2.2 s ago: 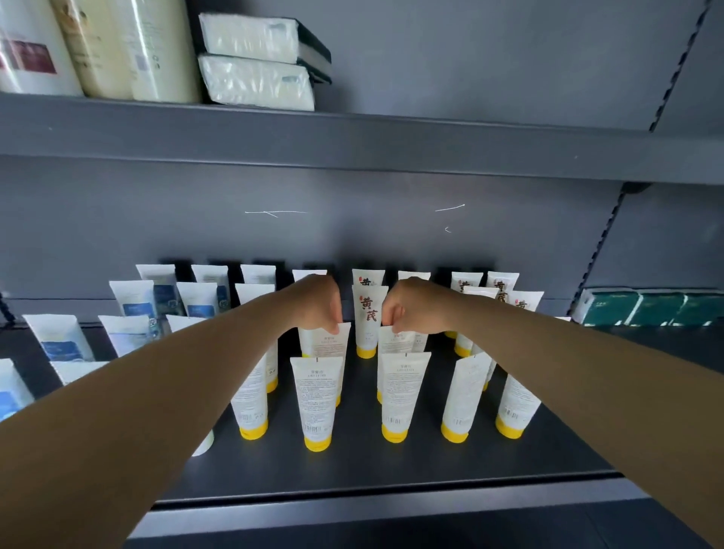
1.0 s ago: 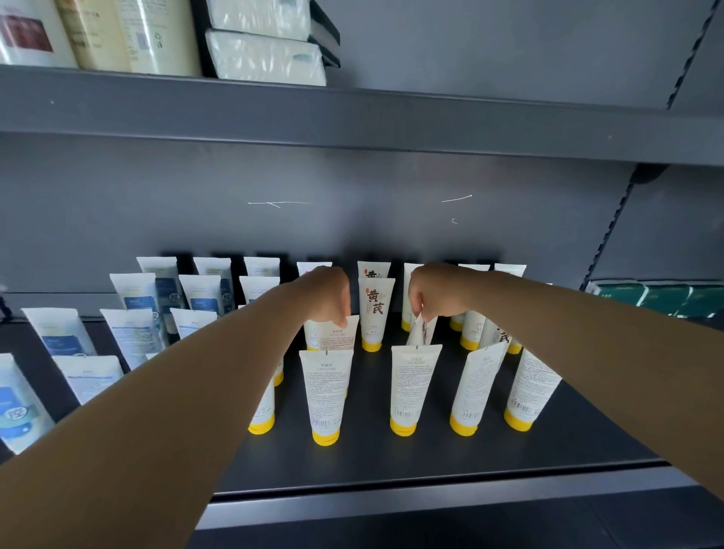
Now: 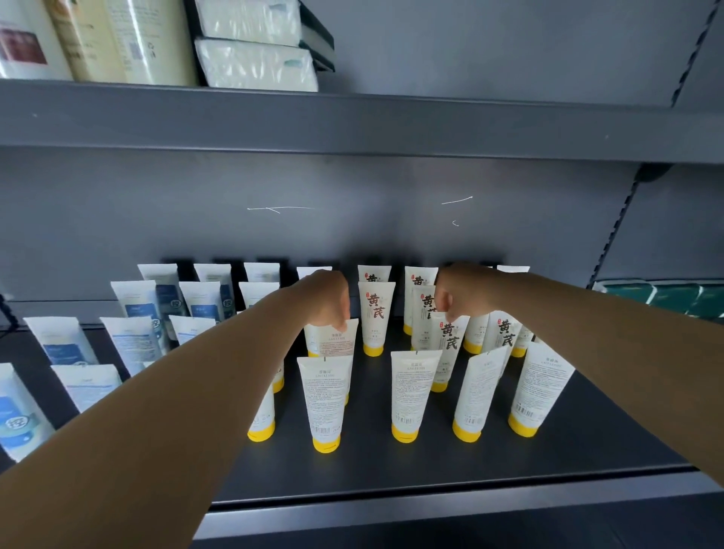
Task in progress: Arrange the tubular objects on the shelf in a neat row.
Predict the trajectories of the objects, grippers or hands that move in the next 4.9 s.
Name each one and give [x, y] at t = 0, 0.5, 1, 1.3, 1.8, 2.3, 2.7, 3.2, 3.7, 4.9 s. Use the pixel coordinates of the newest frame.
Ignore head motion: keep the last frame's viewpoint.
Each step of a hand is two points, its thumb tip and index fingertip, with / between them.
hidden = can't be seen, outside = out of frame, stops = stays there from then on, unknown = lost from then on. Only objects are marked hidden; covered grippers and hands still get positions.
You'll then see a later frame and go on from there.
white tube with yellow cap: [448, 349] [447, 351] [449, 349] [450, 347] [450, 347] [450, 349] [451, 348] [448, 348] [448, 347] [297, 366]
white tube with yellow cap: [337, 342] [338, 344] [351, 353] [362, 352] [364, 350] [363, 352] [372, 350] [376, 348] [380, 347] [357, 340]
left hand: [347, 326]/[344, 309] [348, 325]/[343, 308] [360, 320]/[353, 301] [367, 318]/[360, 304] [353, 301]/[374, 309] [361, 322]/[366, 312] [375, 313]/[374, 307] [380, 311]/[379, 304] [386, 311]/[378, 304] [144, 318]/[160, 297]
right hand: [446, 318]/[439, 312] [443, 316]/[436, 309] [442, 319]/[435, 307] [442, 320]/[435, 308] [442, 319]/[435, 309] [444, 319]/[436, 310] [448, 311]/[440, 311] [444, 311]/[438, 313] [445, 312]/[444, 310] [256, 308]/[258, 298]

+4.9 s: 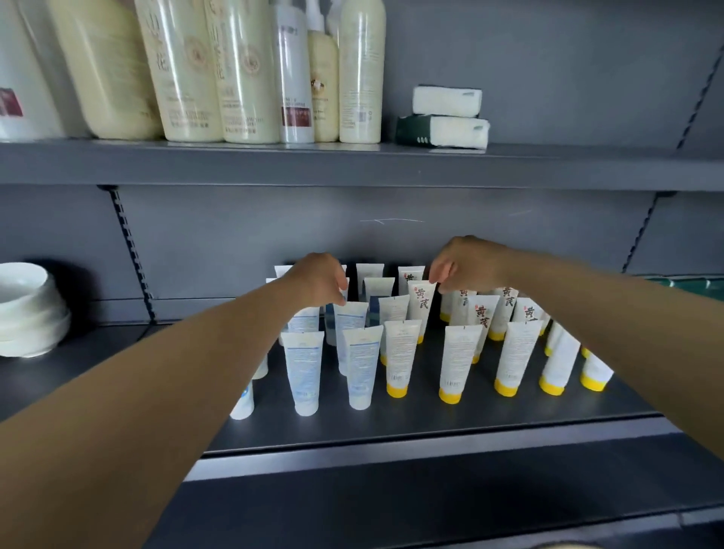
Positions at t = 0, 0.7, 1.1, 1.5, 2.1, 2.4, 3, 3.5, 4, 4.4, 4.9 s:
white tube with yellow cap: [393, 311] [393, 310] [393, 311] [407, 308] [411, 310] [413, 311] [422, 316] [430, 323] stops
left hand: [344, 298]/[345, 284] [352, 307]/[345, 304] stops
right hand: [437, 287]/[429, 281] [396, 294]/[387, 290] [393, 295]/[388, 298] [411, 295]/[402, 291] [418, 293]/[420, 294] [412, 295]/[416, 297] [424, 297]/[421, 296] [428, 297]/[426, 295] stops

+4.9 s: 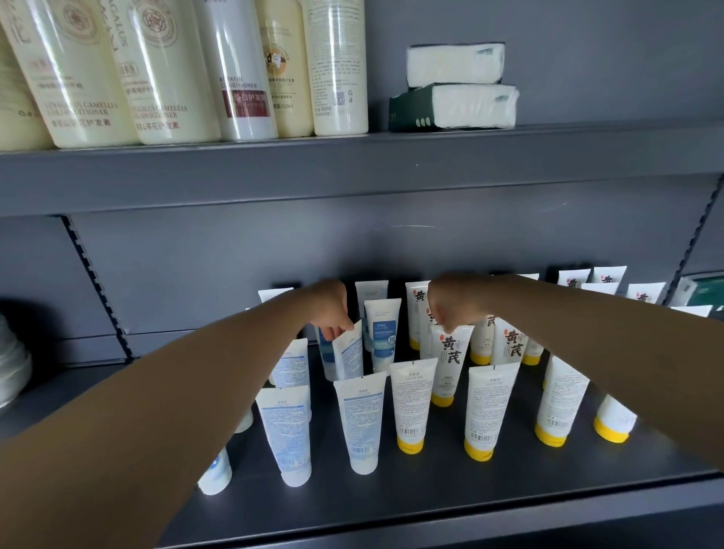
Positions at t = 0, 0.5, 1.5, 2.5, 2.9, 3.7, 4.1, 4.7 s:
white tube with yellow cap: [450, 362] [449, 362] [454, 362] [452, 363] [453, 363] [445, 380] stops
white tube with blue label: [348, 352] [348, 354] [377, 352] [385, 350] stops
white tube with blue label: [244, 421] [244, 421] [244, 421] [244, 421] [244, 421] [244, 421] [244, 421] [219, 369]
left hand: [349, 327]/[339, 332] [338, 321]/[359, 322] [373, 327]/[374, 321] [380, 324]/[378, 319] [380, 327]/[379, 319] [309, 311]/[309, 306] [215, 343]/[220, 330] [223, 346]/[232, 341]
right hand: [445, 329]/[447, 325] [445, 327]/[450, 326] [448, 321]/[449, 318] [452, 320]/[453, 321] [449, 323]/[450, 322] [398, 304]/[392, 305] [305, 323]/[301, 322] [284, 336]/[279, 344]

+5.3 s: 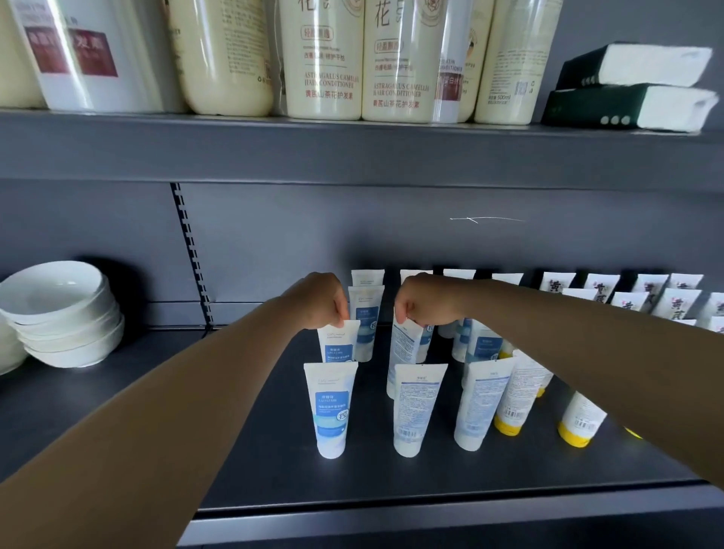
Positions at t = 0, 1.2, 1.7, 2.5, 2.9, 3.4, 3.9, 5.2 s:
white tube with blue label: [404, 345] [430, 343] [436, 344] [435, 343] [435, 343] [436, 342] stops
white tube with blue label: [338, 344] [338, 343] [339, 344] [370, 351] [372, 350] [372, 350] [374, 344] [374, 344]
left hand: [343, 321]/[347, 317] [341, 319]/[345, 316] [342, 319]/[345, 315] [366, 309]/[373, 308] [366, 310]/[377, 312] [371, 312]/[379, 307] [424, 318]/[424, 301] outside
right hand: [420, 303]/[399, 321] [431, 313]/[425, 313] [436, 312]/[430, 312] [439, 309]/[434, 313] [437, 311]/[433, 314] [439, 306]/[437, 310] [530, 306]/[514, 303] outside

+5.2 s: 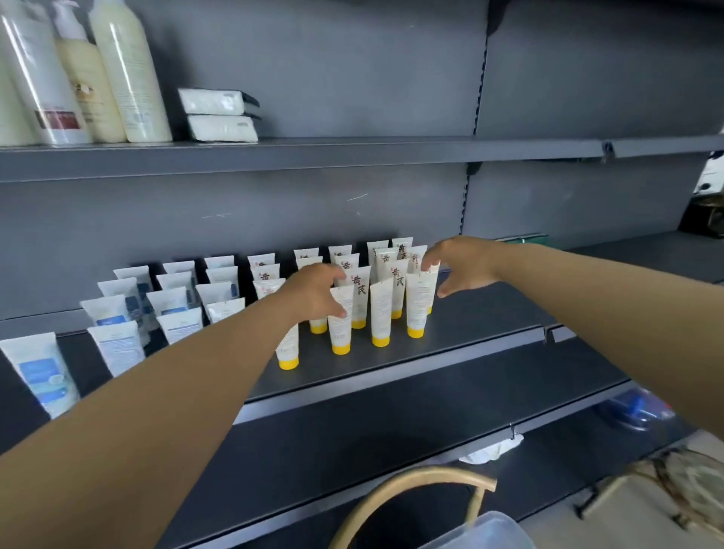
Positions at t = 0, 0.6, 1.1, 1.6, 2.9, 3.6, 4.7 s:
white tube with yellow cap: [417, 304] [417, 304] [417, 306] [418, 305] [432, 306] [443, 302] [443, 302]
left hand: [345, 312]/[345, 272] [389, 285]/[381, 265] [385, 287]/[380, 274] [383, 286]/[382, 279] [380, 285]/[380, 277] [381, 288]/[379, 278] [375, 279]/[389, 280]
right hand: [436, 292]/[419, 268] [433, 275]/[415, 264] [420, 276]/[402, 271] [424, 268]/[411, 273] [437, 278]/[431, 280] [445, 275]/[440, 276] [443, 275]/[439, 275]

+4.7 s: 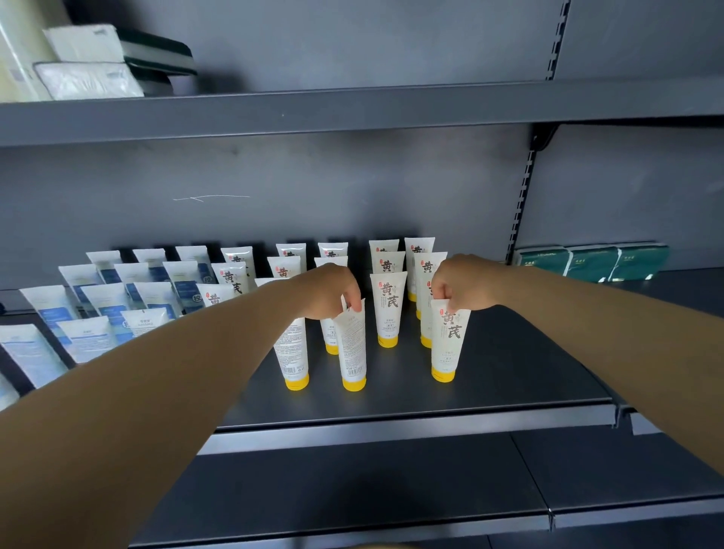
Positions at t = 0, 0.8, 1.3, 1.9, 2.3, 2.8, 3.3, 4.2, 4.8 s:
white tube with yellow cap: [448, 340] [447, 339] [449, 340] [439, 360] stops
white tube with yellow cap: [352, 345] [392, 344] [397, 345] [396, 353] stops
white tube with yellow cap: [292, 354] [292, 354] [292, 354] [292, 354] [292, 354] [208, 349] [221, 346] [232, 341] [247, 346]
white tube with yellow cap: [205, 338] [205, 338] [205, 338] [205, 338] [205, 338] [192, 356] [193, 356] [196, 356] [199, 354]
left hand: [334, 302]/[360, 304] [396, 312]/[394, 300] [404, 313]/[402, 303] [276, 305]/[281, 287] [213, 311]/[224, 291] [214, 318]/[222, 310] stops
right hand: [448, 304]/[440, 304] [452, 310]/[444, 300] [453, 305]/[440, 301] [354, 287]/[344, 278] [291, 306]/[280, 291] [280, 307]/[278, 311] [291, 307]/[292, 313] [303, 291]/[289, 301] [306, 316]/[310, 318]

